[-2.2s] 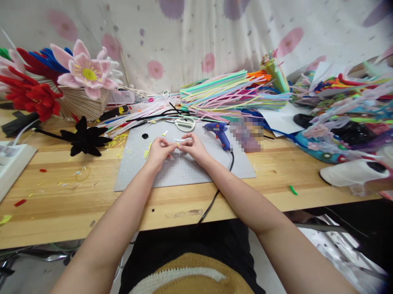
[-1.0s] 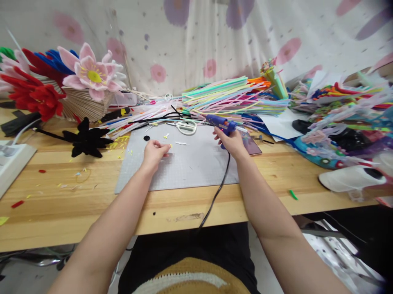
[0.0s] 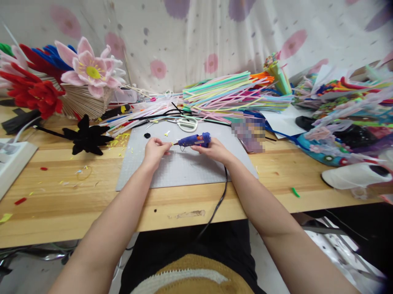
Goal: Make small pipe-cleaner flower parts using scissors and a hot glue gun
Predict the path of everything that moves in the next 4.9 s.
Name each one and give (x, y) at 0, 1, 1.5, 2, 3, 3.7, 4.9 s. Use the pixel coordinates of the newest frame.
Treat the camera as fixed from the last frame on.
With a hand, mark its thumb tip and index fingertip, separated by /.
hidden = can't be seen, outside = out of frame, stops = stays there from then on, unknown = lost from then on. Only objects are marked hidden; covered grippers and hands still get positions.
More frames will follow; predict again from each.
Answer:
blue hot glue gun: (196, 140) (196, 140) (207, 130) (212, 131) (222, 132) stops
left hand: (172, 144)/(160, 141) (173, 144)/(162, 142) (174, 145)/(161, 140) (173, 145)/(160, 140) (170, 144)/(157, 140) (170, 140)/(158, 138) (173, 146)/(156, 128)
right hand: (191, 148)/(191, 147) (191, 147)/(191, 146) (200, 135)/(204, 142) unknown

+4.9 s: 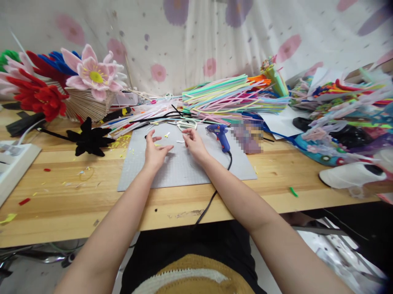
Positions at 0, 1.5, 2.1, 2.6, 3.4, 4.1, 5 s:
left hand: (173, 147)/(156, 130) (171, 142)/(152, 128) (172, 148)/(161, 122) (179, 153)/(169, 126) (166, 136)/(162, 126) (163, 133)/(161, 127) (176, 147)/(177, 147)
right hand: (182, 135)/(182, 134) (173, 149)/(179, 139) (183, 138)/(186, 133) (192, 139)/(194, 132) (190, 137)/(192, 128) (177, 143)/(181, 136) (181, 147)/(181, 140)

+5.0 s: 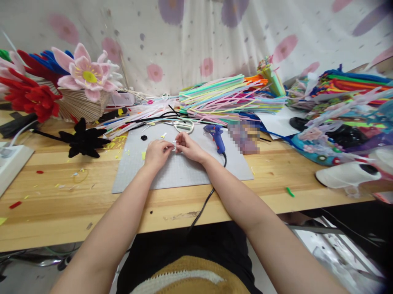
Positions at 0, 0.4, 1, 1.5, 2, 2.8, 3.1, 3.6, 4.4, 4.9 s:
blue hot glue gun: (216, 134) (216, 134) (216, 134) (216, 134) (208, 137) (195, 141) (194, 141) (193, 142) (212, 130) (217, 132)
small rolled yellow flower center: (173, 146) (170, 148) (161, 140) (167, 145) (169, 146) (169, 146) (169, 146) (170, 146) (165, 143) (134, 133)
left hand: (173, 148)/(174, 148) (170, 148)/(170, 149) (161, 141)/(161, 141) (167, 146)/(167, 147) (168, 147)/(169, 148) (168, 147)/(169, 148) (169, 147)/(169, 148) (169, 147)/(170, 149) (165, 144)/(165, 144) (135, 131)/(134, 132)
right hand: (177, 147)/(177, 141) (178, 146)/(176, 137) (180, 143)/(179, 132) (221, 113)/(219, 111) unknown

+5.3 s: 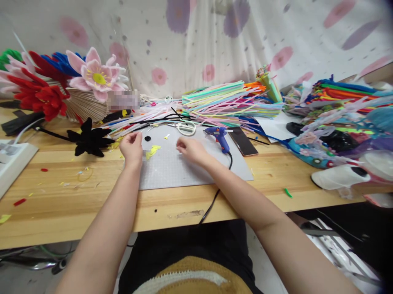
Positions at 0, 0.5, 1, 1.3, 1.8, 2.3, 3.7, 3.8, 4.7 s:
small rolled yellow flower center: (141, 135) (140, 134) (171, 146) (172, 146) (172, 147) stops
short yellow fringed strip: (156, 148) (156, 149) (175, 147) (175, 147) (175, 148) (175, 148) (176, 153) stops
left hand: (140, 133)/(140, 134) (140, 132)/(140, 133) (172, 146)/(171, 147) (172, 145)/(170, 147) (173, 147)/(171, 148) (173, 148)/(170, 149) (174, 150)/(172, 149) (174, 150)/(172, 149) (175, 149)/(170, 144)
right hand: (180, 148)/(177, 147) (165, 144)/(161, 139) (176, 150)/(179, 146) (176, 150)/(180, 145) (174, 150)/(179, 146) stops

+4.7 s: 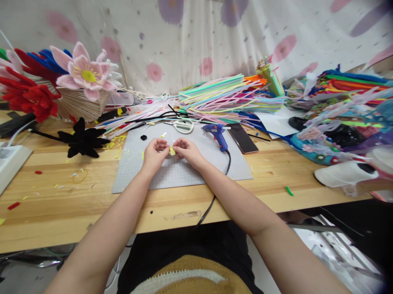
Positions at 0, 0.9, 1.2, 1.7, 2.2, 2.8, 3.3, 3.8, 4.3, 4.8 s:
left hand: (171, 148)/(166, 143) (171, 147)/(165, 142) (171, 148)/(166, 141) (168, 146)/(164, 141) (153, 136)/(143, 127) (173, 151)/(166, 136) (166, 143)/(161, 136) (149, 134)/(137, 130) (175, 150)/(169, 139) (172, 145)/(160, 141)

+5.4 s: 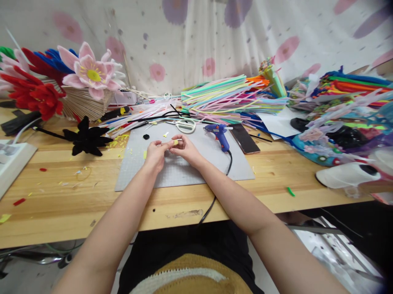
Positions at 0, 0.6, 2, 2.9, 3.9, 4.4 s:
right hand: (169, 151)/(173, 140) (173, 148)/(180, 140) (173, 147)/(180, 139) (175, 145)/(182, 138) (173, 149)/(178, 139) (174, 148)/(179, 139)

